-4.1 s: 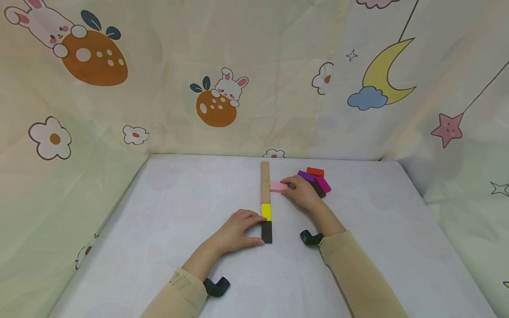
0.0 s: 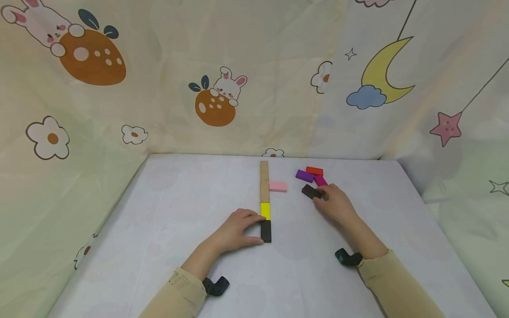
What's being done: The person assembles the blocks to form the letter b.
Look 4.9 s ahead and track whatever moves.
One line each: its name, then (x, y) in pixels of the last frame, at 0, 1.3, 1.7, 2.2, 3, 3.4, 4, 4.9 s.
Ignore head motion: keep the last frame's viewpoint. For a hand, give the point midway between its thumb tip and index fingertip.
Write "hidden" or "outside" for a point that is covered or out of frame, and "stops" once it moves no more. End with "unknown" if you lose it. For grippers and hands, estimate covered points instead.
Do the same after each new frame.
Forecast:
dark brown block: (312, 193) (296, 190) stops
right hand: (318, 195) (303, 192) stops

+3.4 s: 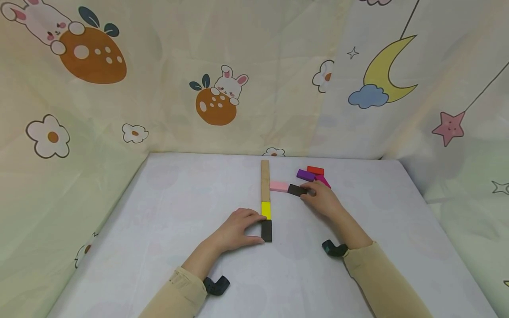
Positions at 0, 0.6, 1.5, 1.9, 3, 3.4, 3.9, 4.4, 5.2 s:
right hand: (303, 192) (304, 192) (303, 192) (303, 192) (324, 181) (327, 182) (327, 185) (329, 185) (327, 192)

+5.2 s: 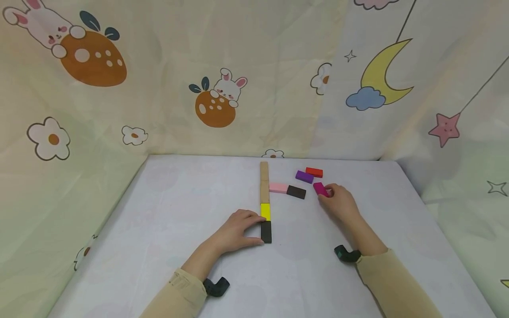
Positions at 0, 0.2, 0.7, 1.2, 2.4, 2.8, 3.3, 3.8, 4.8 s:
magenta block: (321, 190) (320, 190) (320, 191) (320, 191) (312, 204) (311, 206) stops
right hand: (326, 193) (325, 192) (326, 190) (323, 191) (315, 205) (314, 207) (310, 203) (311, 203) (311, 209)

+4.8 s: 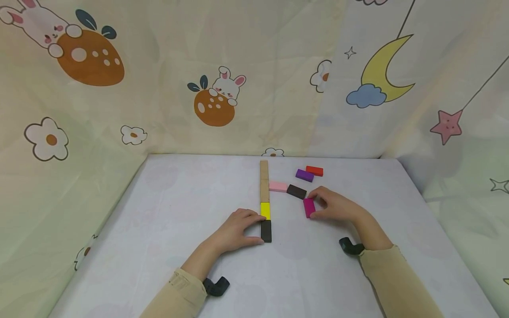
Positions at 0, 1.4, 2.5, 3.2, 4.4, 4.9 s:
purple block: (305, 175) (305, 175) (305, 175) (307, 177) (316, 188) (320, 190)
right hand: (311, 208) (318, 194) (316, 177) (316, 179) (325, 188) (329, 188)

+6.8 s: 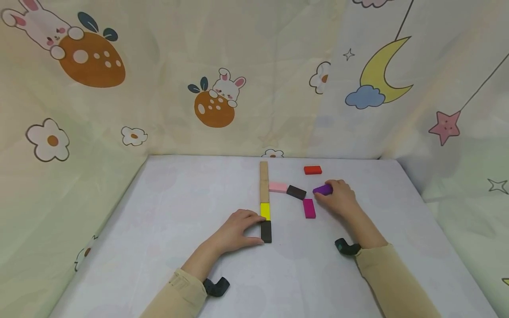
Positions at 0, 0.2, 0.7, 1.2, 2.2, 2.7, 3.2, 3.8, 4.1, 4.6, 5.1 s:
purple block: (323, 190) (323, 191) (324, 192) (325, 191) (320, 210) (311, 222) (306, 228) stops
right hand: (324, 190) (325, 191) (327, 193) (328, 193) (324, 214) (315, 226) (311, 230) (309, 230) (309, 230) (310, 228) (327, 205)

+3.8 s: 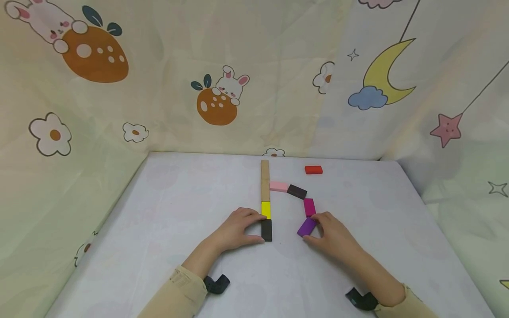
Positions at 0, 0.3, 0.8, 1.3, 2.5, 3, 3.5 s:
right hand: (310, 230) (310, 229) (310, 228) (328, 205) (319, 171) (319, 171) (323, 176)

